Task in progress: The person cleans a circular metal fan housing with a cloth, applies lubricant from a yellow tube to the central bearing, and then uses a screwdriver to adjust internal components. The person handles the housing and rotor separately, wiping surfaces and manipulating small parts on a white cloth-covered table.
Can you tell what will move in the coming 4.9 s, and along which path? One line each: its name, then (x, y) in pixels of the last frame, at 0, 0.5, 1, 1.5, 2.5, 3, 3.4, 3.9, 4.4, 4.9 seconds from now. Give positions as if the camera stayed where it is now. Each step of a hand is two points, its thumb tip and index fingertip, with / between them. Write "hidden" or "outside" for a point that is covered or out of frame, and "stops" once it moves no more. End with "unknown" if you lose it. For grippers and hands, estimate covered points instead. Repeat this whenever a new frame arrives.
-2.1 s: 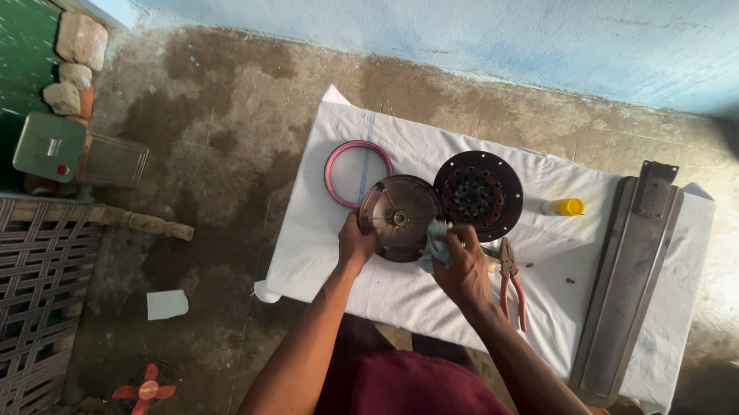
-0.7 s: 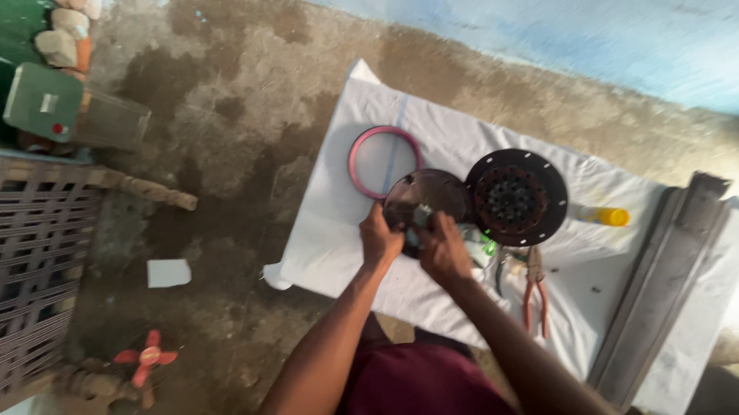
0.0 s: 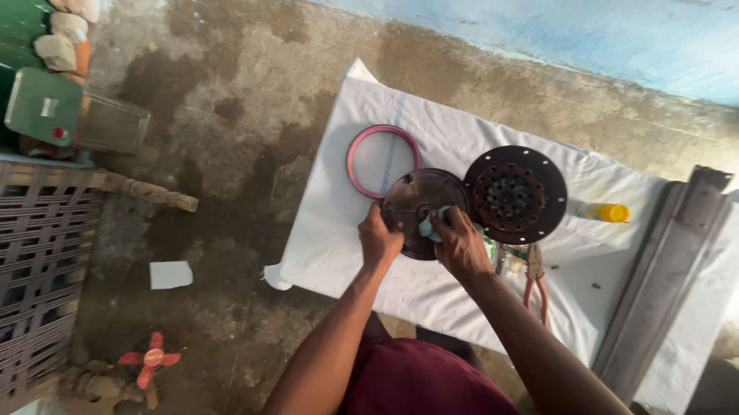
right hand: (443, 241)/(433, 214) (435, 247)/(425, 216) (438, 247)/(426, 217) (441, 246)/(427, 216) (436, 246)/(429, 228) (438, 248)/(433, 234) (436, 245)/(431, 217) (442, 247)/(432, 207) stops

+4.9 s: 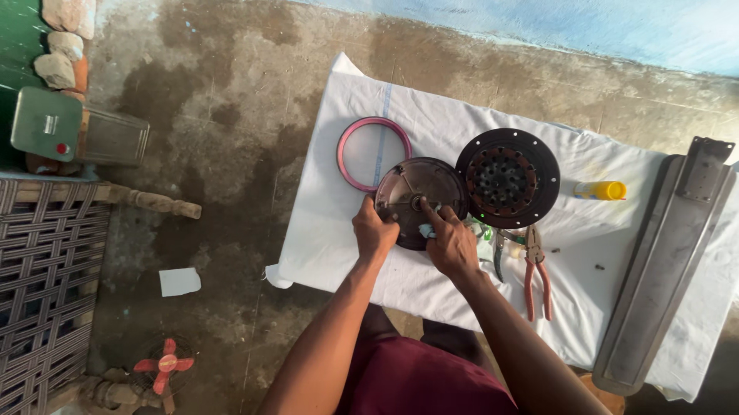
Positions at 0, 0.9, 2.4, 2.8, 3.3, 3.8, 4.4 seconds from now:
light blue cleaning cloth: (428, 231) (433, 229) (423, 225) (425, 235) (431, 249) (420, 217) (413, 215)
right hand: (439, 238)/(424, 201) (443, 238)/(430, 210) (436, 225)/(421, 202) (419, 216)/(418, 209) (429, 223)/(418, 203) (433, 194)/(443, 178) (420, 207)/(408, 194)

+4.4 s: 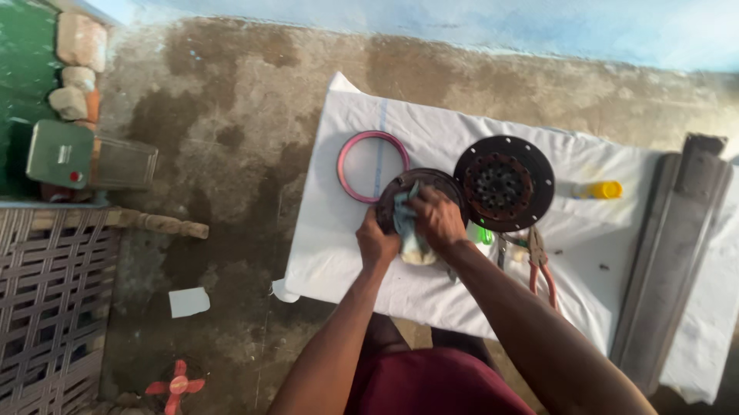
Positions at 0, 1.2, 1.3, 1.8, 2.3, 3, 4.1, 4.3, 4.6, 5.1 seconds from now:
round metal fan housing cover: (421, 210) (394, 189) (380, 172) (374, 166) (371, 168) (389, 163) stops
light blue cleaning cloth: (410, 224) (427, 197) (423, 193) (415, 213) (415, 222) (432, 241) hidden hidden hidden hidden
fan motor housing with copper-wound stator: (503, 184) (503, 184) (503, 184) (503, 184) (503, 184) (499, 190) (485, 224) (476, 224) (466, 227) (468, 231)
left hand: (387, 221)/(380, 209) (371, 207)/(356, 189) (361, 194)/(346, 179) (355, 187)/(339, 174) (355, 191)/(331, 180) (470, 175)/(457, 161) (428, 184)/(468, 187) (428, 192)/(458, 190) (419, 196)/(448, 193) (432, 217)/(448, 205)
right hand: (415, 215)/(403, 202) (443, 191)/(443, 174) (440, 184)/(443, 170) (425, 213)/(435, 203) (427, 222)/(446, 208) (514, 196)/(524, 187) (514, 234)/(499, 221) (505, 235)/(497, 223) (496, 240)/(488, 230) (496, 239)/(536, 207)

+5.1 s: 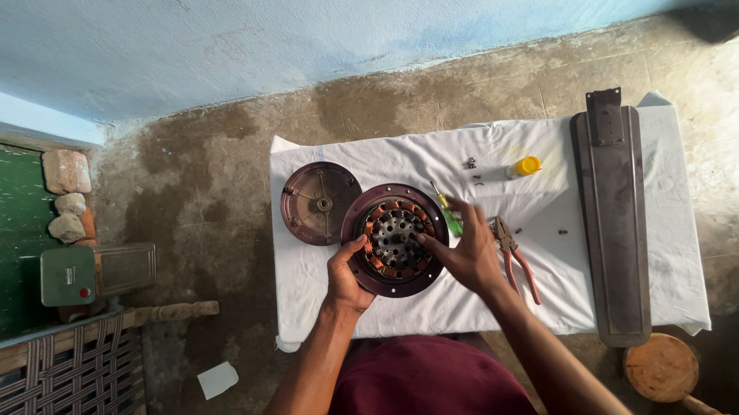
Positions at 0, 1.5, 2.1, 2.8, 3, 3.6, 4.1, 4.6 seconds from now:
left hand: (360, 238)/(378, 222) (366, 245)/(375, 230) (371, 245)/(378, 229) (345, 230)/(381, 219) (348, 226)/(382, 215) (328, 224)/(367, 208) (335, 224)/(371, 212) (349, 219)/(370, 213)
right hand: (424, 239)/(450, 201) (416, 247)/(416, 228) (403, 248)/(415, 243) (409, 245)/(418, 236) (418, 244)/(418, 231) (430, 260)/(436, 259) (435, 207)/(436, 172) (431, 208)/(423, 215)

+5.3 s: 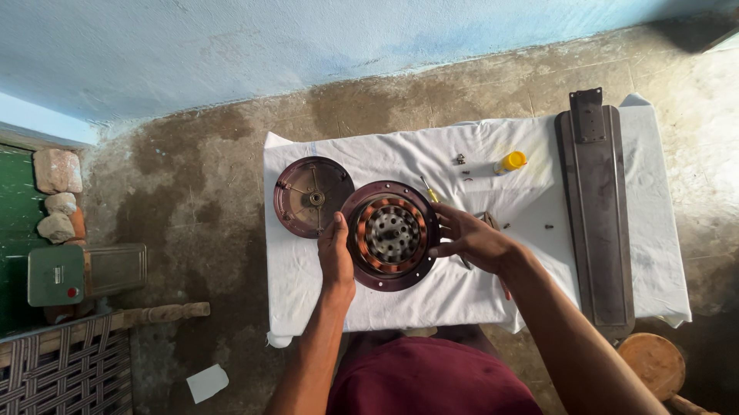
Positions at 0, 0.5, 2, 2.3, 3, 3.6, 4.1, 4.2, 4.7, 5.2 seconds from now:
fan motor housing with copper-wound stator: (389, 235) (390, 236) (398, 233) (405, 235) (397, 230) (398, 233) (405, 232) (401, 233) stops
left hand: (338, 215)/(358, 212) (339, 221)/(357, 215) (350, 215)/(369, 213) (353, 214)/(372, 212) (347, 212)/(369, 209) (348, 211)/(371, 210) (351, 209)/(373, 209) (350, 211)/(371, 210) stops
right hand: (434, 246)/(419, 212) (429, 242)/(417, 212) (440, 235)/(427, 216) (431, 204)/(429, 218) (447, 239)/(430, 205) (445, 242)/(429, 214) (443, 239)/(433, 209) (441, 238)/(430, 215) (428, 243)/(420, 211) (437, 248)/(427, 213)

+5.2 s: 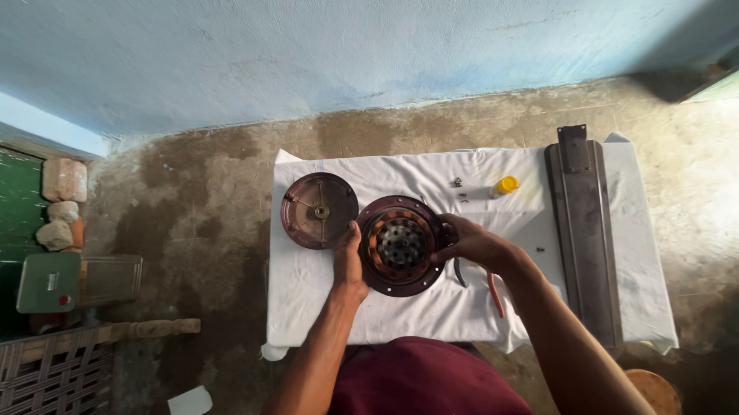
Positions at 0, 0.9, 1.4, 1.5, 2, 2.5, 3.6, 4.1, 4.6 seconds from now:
light blue cleaning cloth: hidden hidden (449, 218) (430, 210) (428, 223) (366, 212) (400, 231) (458, 175) (468, 221)
fan motor housing with copper-wound stator: (398, 246) (353, 229) (366, 227) (374, 225) (383, 232) (407, 249) (388, 223) (372, 220) (384, 222)
left hand: (354, 221)/(370, 219) (300, 233)/(326, 216) (310, 226)/(330, 217) (318, 222)/(337, 215) (330, 225)/(347, 217) (350, 224)/(376, 226) (332, 213)/(350, 205) (313, 210)/(336, 207) (317, 215)/(335, 212)
right hand: (436, 259)/(427, 226) (379, 283)/(376, 248) (460, 207)/(457, 198) (440, 209)/(441, 192) (427, 239)/(424, 222) (377, 218)/(358, 224) (418, 239)/(425, 239) (474, 167)/(468, 160) (465, 222)/(469, 202)

